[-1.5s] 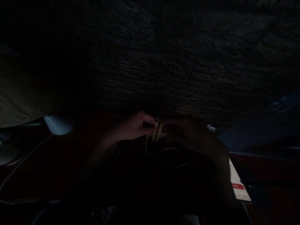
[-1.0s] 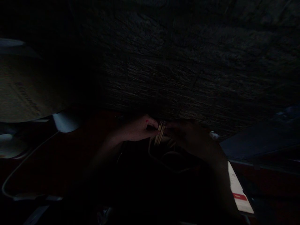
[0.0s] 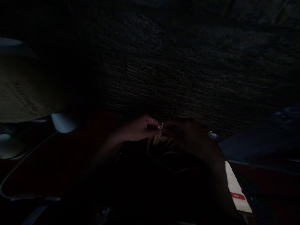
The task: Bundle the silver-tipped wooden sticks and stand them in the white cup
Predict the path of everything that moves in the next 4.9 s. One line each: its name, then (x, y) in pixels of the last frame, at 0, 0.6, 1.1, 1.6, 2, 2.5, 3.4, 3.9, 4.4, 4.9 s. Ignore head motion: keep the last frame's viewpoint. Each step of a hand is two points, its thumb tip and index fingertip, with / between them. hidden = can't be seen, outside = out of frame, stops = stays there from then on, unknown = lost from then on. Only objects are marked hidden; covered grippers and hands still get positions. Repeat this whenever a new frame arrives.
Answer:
right hand: (166, 129)/(161, 129) (174, 131)/(168, 129) (175, 131)/(168, 129) (170, 128)/(164, 128) (168, 129)/(166, 121) (170, 130)/(167, 118) (167, 128)/(164, 119) (164, 125)/(161, 117) (175, 120)/(171, 115) (199, 126)/(191, 125)

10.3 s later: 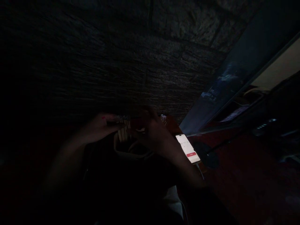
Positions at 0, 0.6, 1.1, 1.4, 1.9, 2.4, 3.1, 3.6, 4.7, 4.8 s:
left hand: (125, 126)/(129, 124) (124, 129)/(128, 126) (125, 126)/(127, 126) (125, 126)/(125, 128) (127, 128)/(129, 126) (127, 128)/(129, 124) (131, 126)/(129, 122) (121, 129)/(124, 128) (126, 127)/(128, 126) (126, 127)/(127, 127)
right hand: (131, 128)/(130, 112) (128, 126)/(124, 124) (133, 123)/(129, 119) (132, 128)/(126, 118) (130, 129)/(125, 122) (156, 134)/(152, 125) (193, 154)/(192, 147) (135, 129)/(135, 126) (132, 122)/(128, 119) (132, 124)/(126, 123)

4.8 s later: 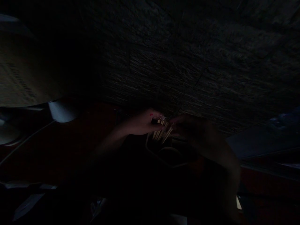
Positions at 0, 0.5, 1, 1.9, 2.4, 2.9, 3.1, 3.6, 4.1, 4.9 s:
wrapped pair of wooden sticks: (168, 132) (169, 132) (168, 130) (175, 121) (175, 121) (242, 103) (227, 109) (198, 108) (191, 107) (193, 113)
left hand: (165, 127)/(165, 127) (165, 130)/(167, 127) (166, 133)/(169, 128) (167, 134)/(171, 130) (168, 137)/(175, 132) (173, 131)/(173, 99) (179, 123)/(180, 112) (185, 139)/(185, 132) (187, 135)/(184, 130) (186, 139)/(187, 136)
right hand: (175, 128)/(169, 124) (173, 131)/(167, 125) (174, 126)/(170, 123) (177, 124)/(174, 121) (174, 129)/(169, 125) (231, 111)/(235, 106) (224, 111)/(226, 108) (193, 124)/(193, 116) (185, 122)/(189, 110) (191, 117)/(191, 109)

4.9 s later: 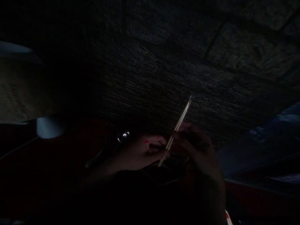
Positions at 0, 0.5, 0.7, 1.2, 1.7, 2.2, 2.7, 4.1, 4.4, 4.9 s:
wrapped pair of wooden sticks: (176, 131) (169, 138) (161, 140) (152, 144) hidden hidden hidden hidden hidden hidden
left hand: (171, 155)/(173, 151) (153, 136)/(154, 128) (153, 143)/(156, 133) (153, 142)/(155, 137) (154, 141)/(156, 136) (154, 142)/(156, 139) (154, 145)/(155, 141) (154, 147)/(158, 140) (156, 147)/(159, 143) (156, 146)/(158, 143)
right hand: (174, 135)/(174, 127) (167, 144)/(164, 136) (159, 147)/(155, 142) (155, 146)/(154, 141) (155, 145)/(155, 143) (158, 145)/(155, 144) (156, 145)/(154, 143) (160, 146)/(158, 140) (160, 144)/(158, 140) (164, 145)/(162, 137)

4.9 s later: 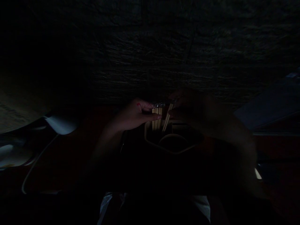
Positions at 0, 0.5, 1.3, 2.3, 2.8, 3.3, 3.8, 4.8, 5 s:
left hand: (163, 118)/(165, 114) (163, 118)/(165, 115) (163, 118)/(164, 116) (161, 119)/(165, 115) (162, 118)/(165, 110) (160, 113)/(162, 108) (159, 114)/(161, 109) (158, 116)/(161, 109) (156, 117)/(158, 112)
right hand: (172, 114)/(167, 105) (167, 114)/(162, 107) (168, 114)/(161, 109) (167, 115)/(161, 109) (165, 115)/(161, 104) (165, 114)/(159, 103) (164, 113)/(159, 108) (163, 114)/(157, 107) (163, 116)/(157, 104)

